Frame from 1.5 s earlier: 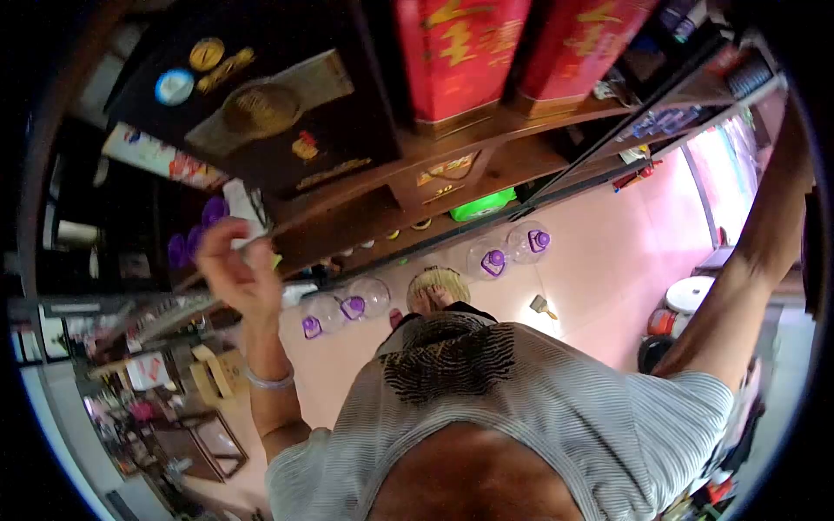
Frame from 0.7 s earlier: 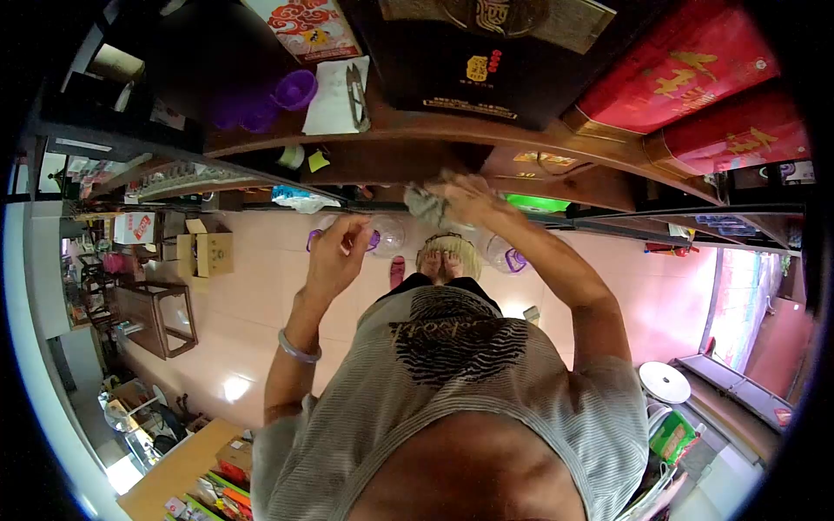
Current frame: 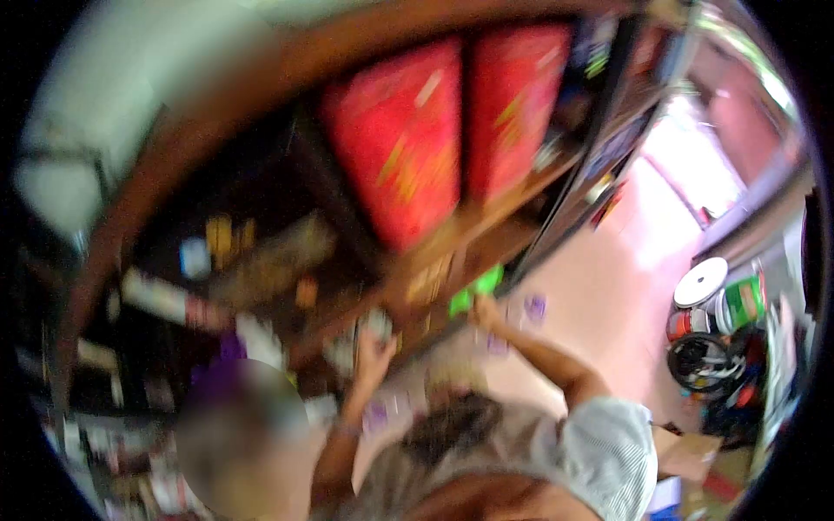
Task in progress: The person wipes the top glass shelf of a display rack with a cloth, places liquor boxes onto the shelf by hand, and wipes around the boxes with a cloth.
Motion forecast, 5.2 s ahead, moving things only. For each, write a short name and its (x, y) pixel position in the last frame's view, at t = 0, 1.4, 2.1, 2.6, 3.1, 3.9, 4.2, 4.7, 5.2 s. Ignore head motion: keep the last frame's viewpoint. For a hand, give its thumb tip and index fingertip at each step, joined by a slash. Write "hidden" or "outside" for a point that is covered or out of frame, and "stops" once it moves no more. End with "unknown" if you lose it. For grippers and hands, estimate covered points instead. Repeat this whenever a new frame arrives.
brown liquor gift bag marked 30: (427, 280) (455, 317) (706, 266) hidden outside outside outside outside outside
left hand: (395, 340)/(377, 326) (437, 369)/(423, 364) (622, 391)/(605, 243) unknown
right hand: (459, 311)/(464, 296) (495, 339)/(504, 329) (674, 320)/(689, 308) unknown

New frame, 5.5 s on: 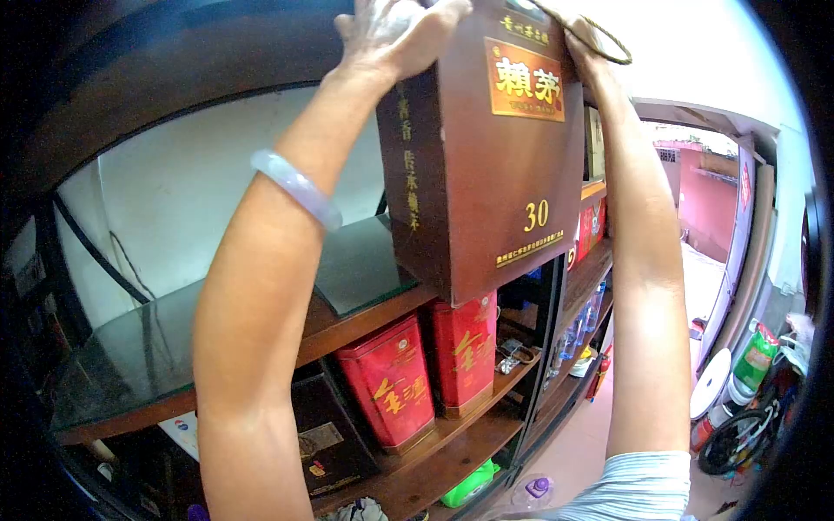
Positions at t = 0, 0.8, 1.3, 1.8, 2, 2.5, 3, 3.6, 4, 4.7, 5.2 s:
brown liquor gift bag marked 30: (487, 150) (479, 153) (474, 154) (458, 148) (442, 149) (424, 145) (423, 144) (426, 146) (425, 147) (418, 150) (413, 157)

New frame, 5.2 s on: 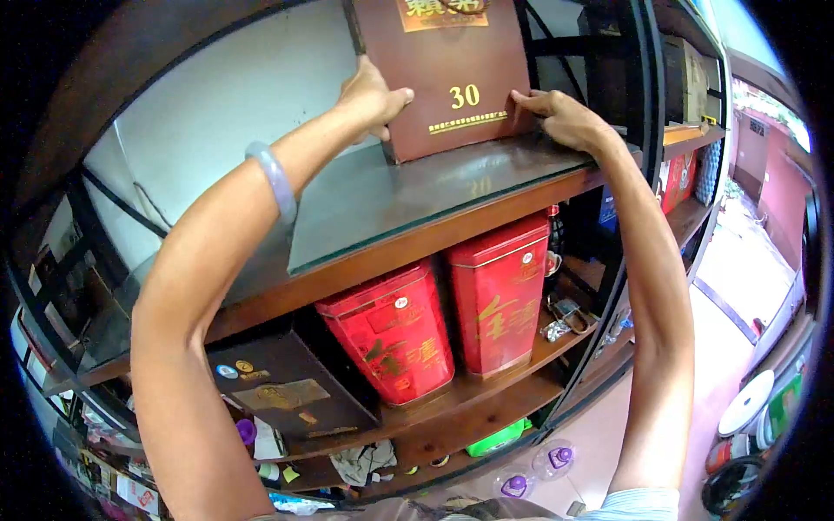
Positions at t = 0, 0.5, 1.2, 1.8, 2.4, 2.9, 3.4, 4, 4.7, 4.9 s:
brown liquor gift bag marked 30: (446, 63) (442, 91) (435, 156) stops
black liquor box with gold emblem: (284, 391) (284, 391) (284, 391) (293, 380) (297, 392) (298, 399) (340, 467) (495, 397) (189, 87) (182, 94)

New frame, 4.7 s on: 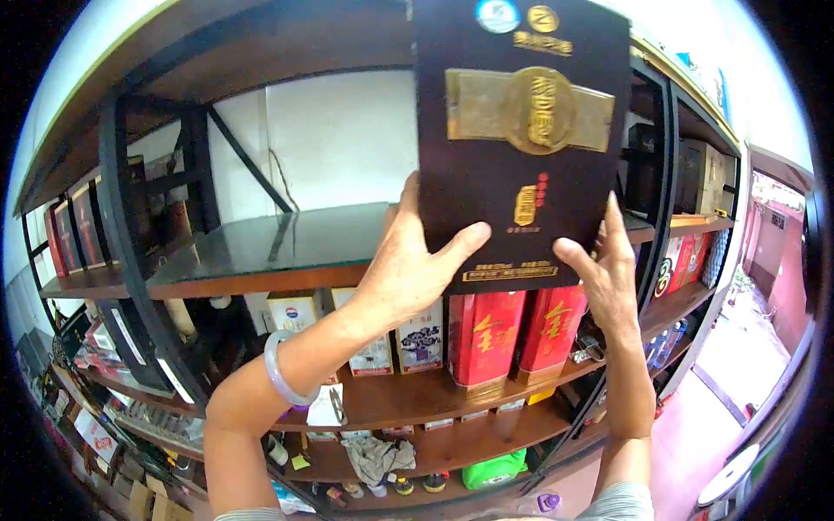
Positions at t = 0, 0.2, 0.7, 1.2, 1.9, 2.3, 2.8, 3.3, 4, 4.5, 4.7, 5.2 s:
brown liquor gift bag marked 30: (548, 208) (548, 208) (548, 208) (548, 208) (548, 208) (544, 142) (543, 144) (547, 145) (545, 149) (512, 170) stops
black liquor box with gold emblem: (524, 141) (493, 131) (452, 133) (442, 151) (414, 143) (416, 141) (416, 142) (418, 143) (422, 143) (429, 196) stops
left hand: (486, 227)/(449, 177) (466, 203)/(436, 174) (441, 171)/(414, 172) (426, 168)/(407, 168) (399, 175)/(385, 171) (402, 174)/(386, 166) (403, 174)/(388, 166) (404, 173)/(389, 166) (410, 175)/(388, 170) (404, 279)/(390, 266) (420, 475)/(411, 450) (456, 369)/(429, 339)
right hand: (556, 243)/(594, 182) (542, 217)/(568, 160) (492, 177)/(503, 149) (472, 176)/(479, 156) (534, 189)/(546, 184) (564, 185)/(574, 180) (565, 180)/(588, 173) (562, 181)/(591, 175) (560, 181)/(590, 173) (632, 154)/(636, 153) (632, 212)/(635, 199) (504, 380)/(523, 355)

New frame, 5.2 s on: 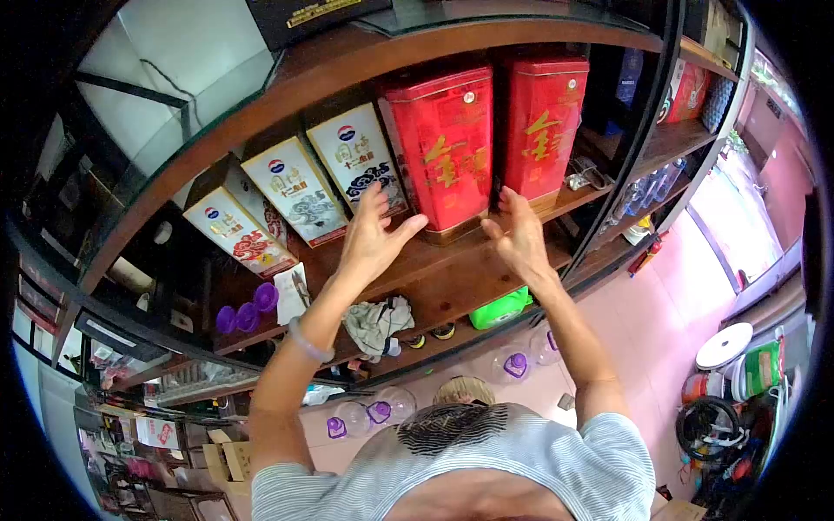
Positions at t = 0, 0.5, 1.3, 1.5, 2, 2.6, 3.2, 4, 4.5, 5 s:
red liquor tin with gold base: (446, 154) (445, 153) (466, 181) (496, 190) (215, 15) (143, 32) (146, 38) (173, 26) (189, 23) (192, 27)
left hand: (418, 220)/(377, 185) (451, 213)/(412, 172) (467, 275)/(413, 213) (479, 320)/(395, 224) (66, 164)/(223, 21) (88, 46)/(138, 36) (115, 67)/(147, 50) (160, 48)/(167, 49) (176, 41)/(181, 42) (176, 41)/(184, 46)
right hand: (486, 222)/(506, 187) (461, 230)/(494, 189) (464, 294)/(505, 220) (480, 332)/(539, 247) (287, 336)/outside (92, 93)/(180, 3) (152, 102)/(198, 24) (405, 7)/(416, 8) (403, 7)/(423, 9) outside

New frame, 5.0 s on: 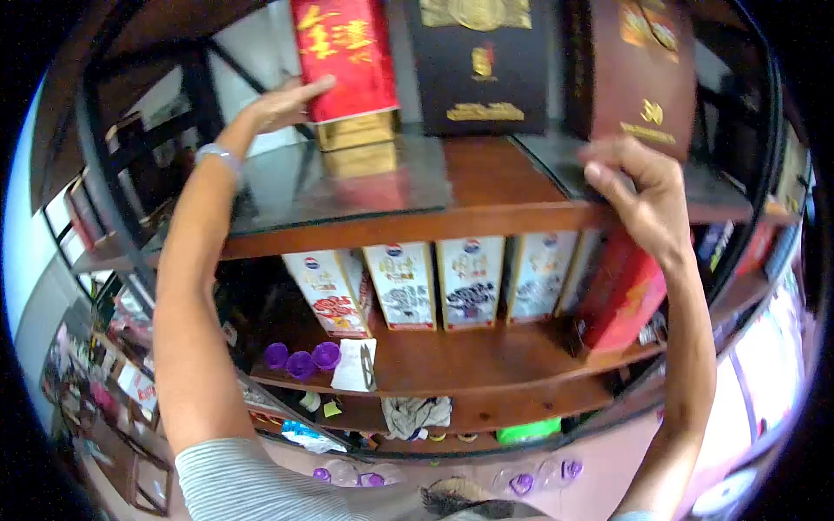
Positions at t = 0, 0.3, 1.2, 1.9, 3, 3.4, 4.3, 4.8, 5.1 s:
red liquor tin with gold base: (623, 297) (623, 297) (635, 284) (713, 351) (202, 124) (199, 99) (212, 108) (200, 102) (211, 97)
left hand: (333, 77)/(334, 83) (323, 73)/(300, 69) (599, 347)/(570, 302) (649, 436)/(625, 356) (153, 114)/(215, 97) (164, 83)/(201, 78) (188, 130)/(204, 123) (230, 132)/(151, 142) (262, 136)/(170, 131)
right hand: (604, 166)/(607, 165) (711, 288)/(734, 271) (586, 334)/(659, 310) (606, 426)/(692, 404) (176, 221)/(302, 32) (183, 155)/(259, 30) (318, 195)/(335, 189) (317, 195)/(351, 200) (315, 198)/(354, 203)

